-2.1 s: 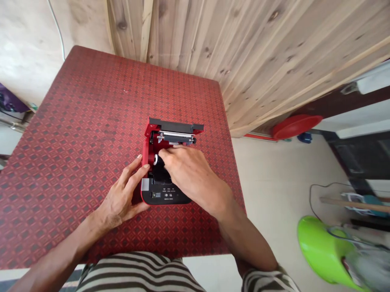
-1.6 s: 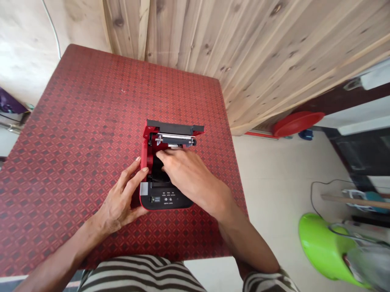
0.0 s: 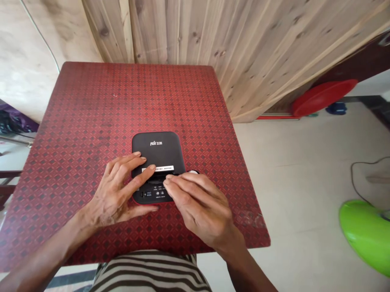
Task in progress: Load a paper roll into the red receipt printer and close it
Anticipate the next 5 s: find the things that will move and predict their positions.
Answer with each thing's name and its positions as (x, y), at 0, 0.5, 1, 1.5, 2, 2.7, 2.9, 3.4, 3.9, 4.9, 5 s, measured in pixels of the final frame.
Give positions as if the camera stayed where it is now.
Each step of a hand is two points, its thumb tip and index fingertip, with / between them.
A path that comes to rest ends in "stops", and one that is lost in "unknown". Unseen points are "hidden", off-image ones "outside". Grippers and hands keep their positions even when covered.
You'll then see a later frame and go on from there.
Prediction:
black paper roll with white ends: hidden hidden hidden hidden (154, 161) (152, 158) (167, 160) (185, 152) stops
black paper roll with white ends: (193, 173) (193, 173) (193, 173) (193, 173) (193, 173) (193, 173) (193, 173) (193, 173) (193, 173) (156, 161) (157, 161)
left hand: (155, 205)/(156, 169) (152, 201)/(151, 171) (144, 201)/(138, 186) (144, 197)/(135, 183) (144, 199)/(135, 183) (150, 199)/(131, 173) (151, 199)/(130, 171) (152, 196)/(138, 167) (150, 196)/(137, 166) stops
right hand: (177, 192)/(162, 185) (204, 157)/(199, 153) (201, 154)/(198, 153) (201, 154)/(199, 153) (191, 161)/(185, 160) (156, 160)/(153, 157) (170, 165)/(163, 156) (183, 155)/(182, 148) (201, 181)/(192, 167) (157, 155)/(154, 159) (154, 154)/(154, 158)

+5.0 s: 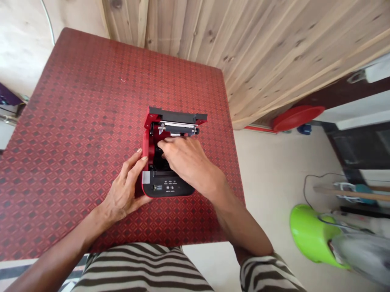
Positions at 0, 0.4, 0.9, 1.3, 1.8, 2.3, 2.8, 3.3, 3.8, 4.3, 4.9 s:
red and black receipt printer: (170, 157) (170, 157) (169, 157) (169, 157) (172, 160) (166, 161) (164, 162) (163, 162) (163, 162) (163, 159) (165, 155)
black paper roll with white ends: (165, 155) (164, 156) (167, 154) (174, 157) (178, 168) (178, 168) (178, 168) (178, 168) (178, 168) (178, 168) (164, 152)
left hand: (155, 192)/(146, 158) (154, 191)/(145, 158) (153, 201)/(140, 155) (157, 137)/(145, 84) (168, 186)/(170, 139) (161, 196)/(169, 164) (151, 199)/(149, 175) (149, 192)/(149, 174) (150, 192)/(148, 174) (149, 190)/(147, 174) (152, 193)/(143, 166)
right hand: (163, 148)/(160, 152) (170, 163)/(159, 159) (169, 167)/(164, 169) (179, 172)/(179, 174) (184, 184)/(176, 182) (195, 179)/(200, 167) (208, 150)/(204, 150) (208, 149)/(204, 150) (208, 149)/(205, 150) (211, 150)/(207, 150) (162, 146)/(157, 148)

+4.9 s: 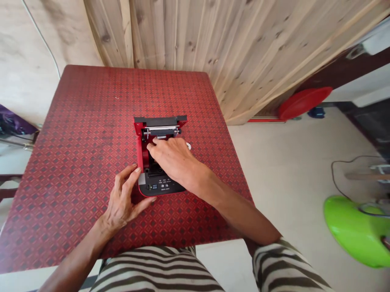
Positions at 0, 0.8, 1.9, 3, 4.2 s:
black paper roll with white ends: (188, 147) (188, 147) (193, 137) (162, 157) (162, 155)
black paper roll with white ends: (157, 155) (211, 165) (192, 169) stops
left hand: (153, 195)/(138, 170) (155, 194)/(138, 164) (154, 194)/(137, 163) (153, 192)/(138, 163) (155, 152)/(143, 99)
right hand: (155, 150)/(152, 153) (203, 173)/(206, 159) (187, 143)/(187, 137) (159, 153)/(157, 156) (176, 172)/(166, 174)

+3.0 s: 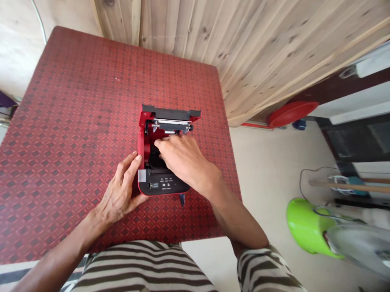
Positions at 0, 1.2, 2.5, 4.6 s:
left hand: (150, 189)/(139, 157) (167, 150)/(158, 81) (152, 190)/(146, 168) (150, 187)/(145, 172)
right hand: (161, 147)/(157, 150) (181, 172)/(171, 174) (194, 130)/(173, 142) (161, 150)/(160, 153)

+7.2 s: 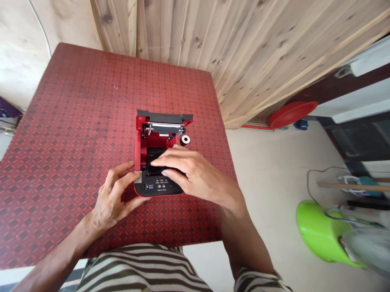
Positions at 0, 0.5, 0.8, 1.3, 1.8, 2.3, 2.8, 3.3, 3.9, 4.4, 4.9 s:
red and black receipt printer: (161, 157) (161, 158) (163, 160) (160, 162) (159, 162) (158, 164) (157, 164) (155, 156) (159, 156) stops
black paper roll with white ends: (157, 157) (161, 159) hidden hidden hidden hidden hidden (162, 153) (192, 161) (189, 178) (191, 178)
left hand: (146, 193)/(139, 172) (158, 149)/(147, 97) (161, 198)/(161, 147) (155, 190)/(160, 166) (145, 194)/(140, 177) stops
right hand: (164, 168)/(150, 169) (167, 180)/(167, 180) (176, 185)/(166, 182) (194, 166)/(190, 160) (192, 152)/(191, 157) (193, 152)/(191, 156) (192, 152)/(191, 156) (161, 155)/(157, 156) (182, 167)/(180, 155) (184, 184)/(181, 173) (181, 146)/(182, 136)

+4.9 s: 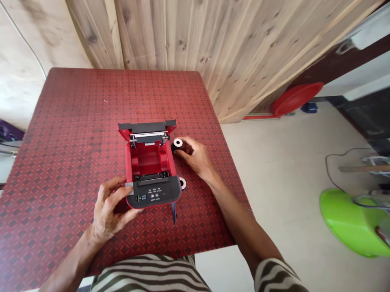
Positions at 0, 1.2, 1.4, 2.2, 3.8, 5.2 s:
black paper roll with white ends: (177, 145) (147, 163) (146, 164) (146, 165) hidden (146, 161)
left hand: (140, 202)/(130, 187) (139, 203)/(131, 188) (140, 204)/(130, 188) (143, 175)/(128, 112) (139, 205)/(131, 191) (137, 202)/(129, 188)
right hand: (175, 151)/(175, 141) (150, 173)/(149, 176) (152, 182)/(150, 185) (162, 184)/(151, 184) (206, 210)/(199, 205) (144, 158)/(140, 158)

